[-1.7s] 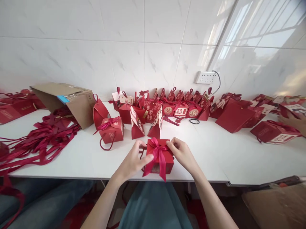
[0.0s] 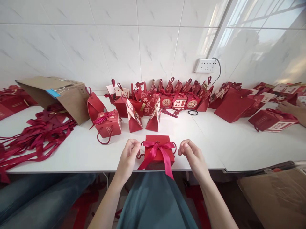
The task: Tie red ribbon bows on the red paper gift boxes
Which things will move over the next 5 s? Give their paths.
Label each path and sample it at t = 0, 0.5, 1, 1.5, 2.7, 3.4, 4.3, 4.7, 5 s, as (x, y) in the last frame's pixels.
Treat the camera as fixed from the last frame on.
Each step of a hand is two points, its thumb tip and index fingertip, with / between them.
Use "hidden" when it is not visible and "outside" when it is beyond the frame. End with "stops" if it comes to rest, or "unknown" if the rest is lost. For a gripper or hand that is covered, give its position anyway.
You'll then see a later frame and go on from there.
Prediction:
red gift box with pink-red bow: (158, 151) (158, 152) (160, 151) (161, 151) (176, 161) (177, 162) (178, 161) (204, 145) (197, 142)
left hand: (139, 143)/(139, 148) (148, 158)/(144, 165) (140, 162)/(138, 166) (152, 140)/(149, 145) (178, 192)/(185, 205) (184, 192)/(189, 203) (171, 181)/(175, 191) (156, 148)/(155, 141) (157, 150)/(156, 145)
right hand: (182, 142)/(181, 151) (172, 159)/(176, 166) (183, 154)/(186, 154) (164, 166)/(172, 133) (175, 180)/(199, 145) (176, 181)/(200, 144) (180, 174)/(202, 141) (223, 151)/(188, 138) (219, 152)/(178, 138)

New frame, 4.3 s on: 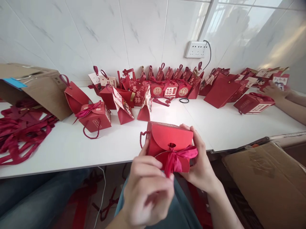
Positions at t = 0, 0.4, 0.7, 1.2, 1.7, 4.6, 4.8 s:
red gift box with pink-red bow: (169, 147) (194, 130) (187, 127) (164, 140) (175, 144) hidden hidden
left hand: (162, 168)/(166, 176) (148, 138)/(147, 131) (149, 140)/(149, 134) (142, 134)/(142, 130) (176, 169)/(188, 170) (127, 129)/(123, 120) (100, 122)/(76, 116)
right hand: (172, 160)/(192, 126) (211, 133)/(179, 125) (208, 135)/(169, 125) (164, 154)/(177, 125) (177, 156)/(196, 131) (179, 150)/(176, 149) (143, 140)/(137, 142)

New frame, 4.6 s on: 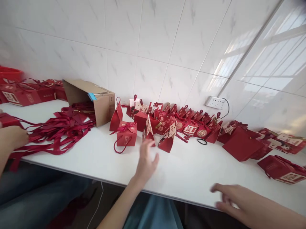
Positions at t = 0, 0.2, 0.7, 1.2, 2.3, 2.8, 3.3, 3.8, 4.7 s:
red gift box with gold characters: (127, 134) (127, 132) (126, 134) (181, 179) (185, 177) (182, 172) (183, 176) (183, 176) (180, 179)
red satin ribbon: (126, 128) (126, 126) (123, 127) (182, 171) (189, 171) (189, 164) (186, 164) (189, 167) (181, 169)
left hand: (154, 152)/(154, 143) (133, 138)/(122, 127) (134, 136)/(113, 122) (179, 191)/(172, 164) (181, 162)/(177, 161) (176, 157)/(168, 166) (136, 141)/(132, 147) (150, 149)/(149, 152) (175, 165)/(175, 169)
right hand: (205, 194)/(201, 191) (167, 168)/(161, 169) (163, 163)/(159, 165) (202, 169)/(195, 163) (192, 196)/(195, 215) (203, 187)/(202, 202) (258, 188)/(263, 201) (256, 168)/(251, 175) (181, 167)/(181, 170)

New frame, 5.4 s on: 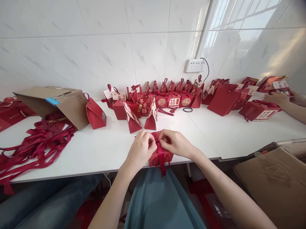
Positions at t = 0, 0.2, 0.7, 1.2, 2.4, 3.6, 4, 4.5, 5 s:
red gift box with gold characters: (160, 151) (161, 151) (161, 151) (157, 143) (144, 113) stops
red satin ribbon: (159, 144) (160, 143) (160, 143) (157, 131) (144, 99) (144, 73) (146, 77) (146, 77) (143, 80)
left hand: (152, 141)/(153, 144) (155, 142)/(155, 142) (155, 139)/(155, 142) (152, 132)/(153, 133) (141, 103)/(139, 103) (145, 76)/(145, 85) (149, 83)/(147, 86) (148, 84)/(150, 90) (142, 78)/(145, 80)
right hand: (163, 142)/(162, 143) (163, 140)/(162, 140) (162, 140)/(163, 141) (160, 133)/(161, 135) (149, 96)/(152, 100) (146, 77)/(150, 86) (145, 79)/(152, 86) (146, 84)/(153, 88) (150, 84)/(148, 86)

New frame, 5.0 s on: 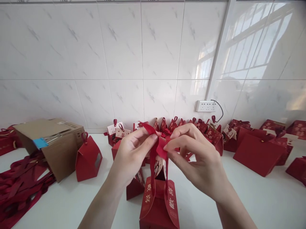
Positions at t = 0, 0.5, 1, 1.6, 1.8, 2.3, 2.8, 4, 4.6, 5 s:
red satin ribbon: (161, 144) (160, 143) (162, 144) (163, 142) (164, 140) (174, 139) (176, 147) (166, 141) (166, 187) (165, 202)
left hand: (158, 135)/(162, 135) (160, 137)/(163, 136) (165, 142)/(168, 144) (163, 140)/(165, 146) (161, 140)/(163, 145) (169, 142)/(172, 146) (172, 147)/(180, 152) (154, 140)/(157, 147) (117, 181)/(110, 192) (105, 206)/(99, 223)
right hand: (171, 146)/(167, 152) (166, 154)/(168, 154) (168, 148)/(164, 146) (170, 151)/(162, 143) (173, 145)/(163, 138) (180, 136)/(181, 127) (188, 132)/(192, 123) (192, 138)/(191, 130) (248, 182)/(245, 173) (262, 218)/(257, 208)

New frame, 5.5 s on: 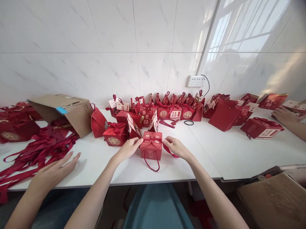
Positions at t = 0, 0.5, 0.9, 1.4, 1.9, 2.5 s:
red gift box with gold characters: (152, 146) (152, 161) (154, 163) (155, 166) stops
red satin ribbon: (153, 141) (152, 154) (154, 157) (153, 160) (151, 158) (152, 155)
left hand: (143, 136)/(143, 134) (72, 166)/(82, 159) (91, 165)/(98, 163) (140, 158)/(139, 162) (143, 156)/(142, 159) (146, 151)/(150, 156)
right hand: (162, 139)/(165, 145) (165, 154)/(171, 160) (169, 157)/(176, 163) (160, 154)/(157, 160) (156, 154)/(151, 156) (156, 154)/(151, 154)

